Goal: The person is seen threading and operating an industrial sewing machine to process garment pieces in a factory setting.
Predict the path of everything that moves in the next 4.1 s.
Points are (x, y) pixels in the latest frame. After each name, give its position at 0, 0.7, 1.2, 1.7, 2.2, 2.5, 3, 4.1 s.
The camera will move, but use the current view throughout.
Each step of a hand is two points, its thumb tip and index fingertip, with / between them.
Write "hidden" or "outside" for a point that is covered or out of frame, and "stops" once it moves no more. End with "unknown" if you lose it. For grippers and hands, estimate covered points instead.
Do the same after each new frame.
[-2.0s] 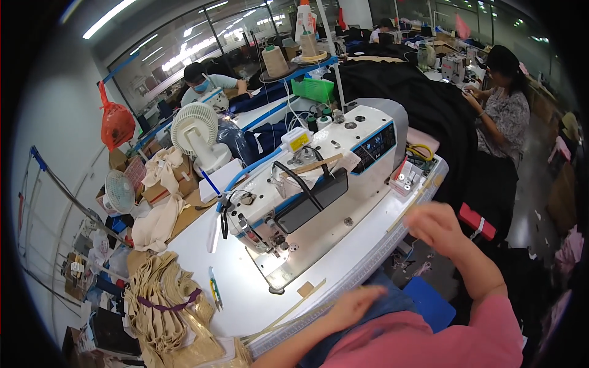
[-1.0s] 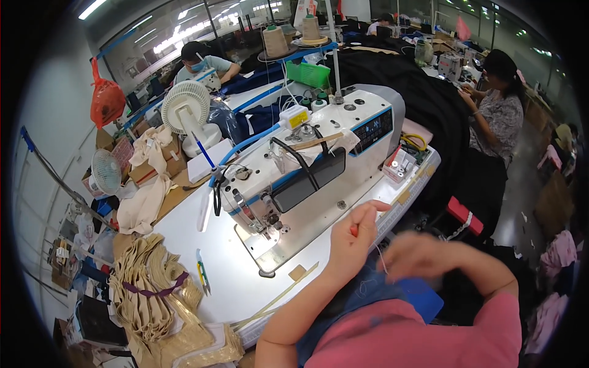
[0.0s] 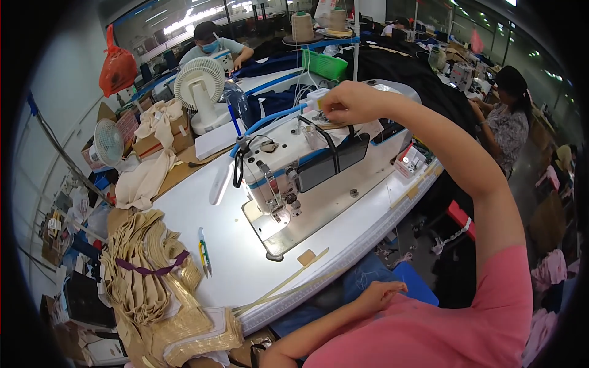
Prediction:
red-handled awl: hidden hidden hidden hidden (379, 281) (374, 279) hidden (330, 212)
thin beige sewing thread: (396, 225) (397, 226) (396, 229) (395, 229) (395, 232) (389, 229) (383, 225) (347, 161)
left hand: (396, 291)/(405, 287) (398, 281)/(403, 279) (398, 277)/(404, 276) (397, 276)/(404, 273) (393, 270)/(402, 268) (389, 267)/(397, 266) (383, 262)/(392, 261) (351, 189)/(360, 189)
right hand: (333, 117)/(335, 115) (337, 105)/(338, 105) (342, 108)/(344, 108) (336, 115)/(338, 113) (330, 106)/(331, 107) (332, 111)/(333, 111) (337, 106)/(337, 106) (358, 120)/(348, 119)

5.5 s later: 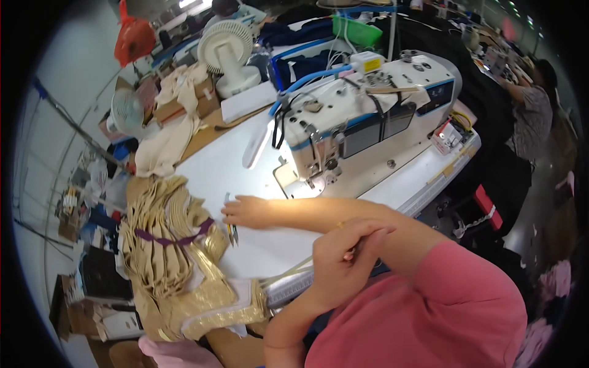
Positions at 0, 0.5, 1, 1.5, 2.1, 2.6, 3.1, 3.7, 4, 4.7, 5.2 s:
blue and yellow thread snips: (231, 225) (299, 169) (409, 84) (437, 215) (432, 245) (429, 256) (427, 263) (424, 264) (413, 258) hidden hidden
red-handled awl: (349, 256) (336, 257) (372, 250) (370, 233) (321, 199) (299, 183) (285, 195) (301, 204) (304, 207) (304, 208) (306, 213)
thin beige sewing thread: hidden hidden (410, 161) (400, 241) hidden hidden hidden hidden hidden hidden hidden
left hand: (377, 234)/(385, 229) (379, 227)/(383, 226) (407, 220)/(413, 217) (396, 213)/(402, 209) (292, 199)/(289, 199) (303, 181)/(296, 183) (297, 187)/(295, 187) (302, 196)/(304, 190) (301, 201)/(306, 192) stops
right hand: (237, 223)/(229, 220) (341, 231)/(332, 224) (402, 90)/(411, 82) (412, 230)/(401, 233) (513, 203)/(511, 199) (429, 253)/(426, 250) (427, 258)/(425, 257) (425, 259)/(424, 258) (413, 258)/(409, 255) (400, 278)/(401, 277) (394, 269)/(396, 267)

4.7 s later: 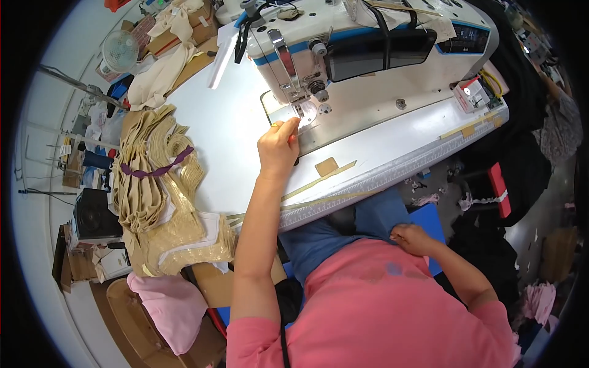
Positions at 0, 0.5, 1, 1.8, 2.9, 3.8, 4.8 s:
red-handled awl: (294, 139) (294, 144) (297, 147) (300, 150) hidden hidden (314, 170)
left hand: (291, 131)/(297, 121) (293, 132)/(299, 126) (293, 139)/(300, 126) (298, 137)/(306, 130) (300, 150)/(310, 141) (316, 155)/(323, 150) (330, 162)/(333, 158)
right hand: (393, 239)/(394, 237) (389, 227)/(391, 225) (391, 222)/(392, 219) (391, 222)/(392, 218) (383, 221)/(386, 221) stops

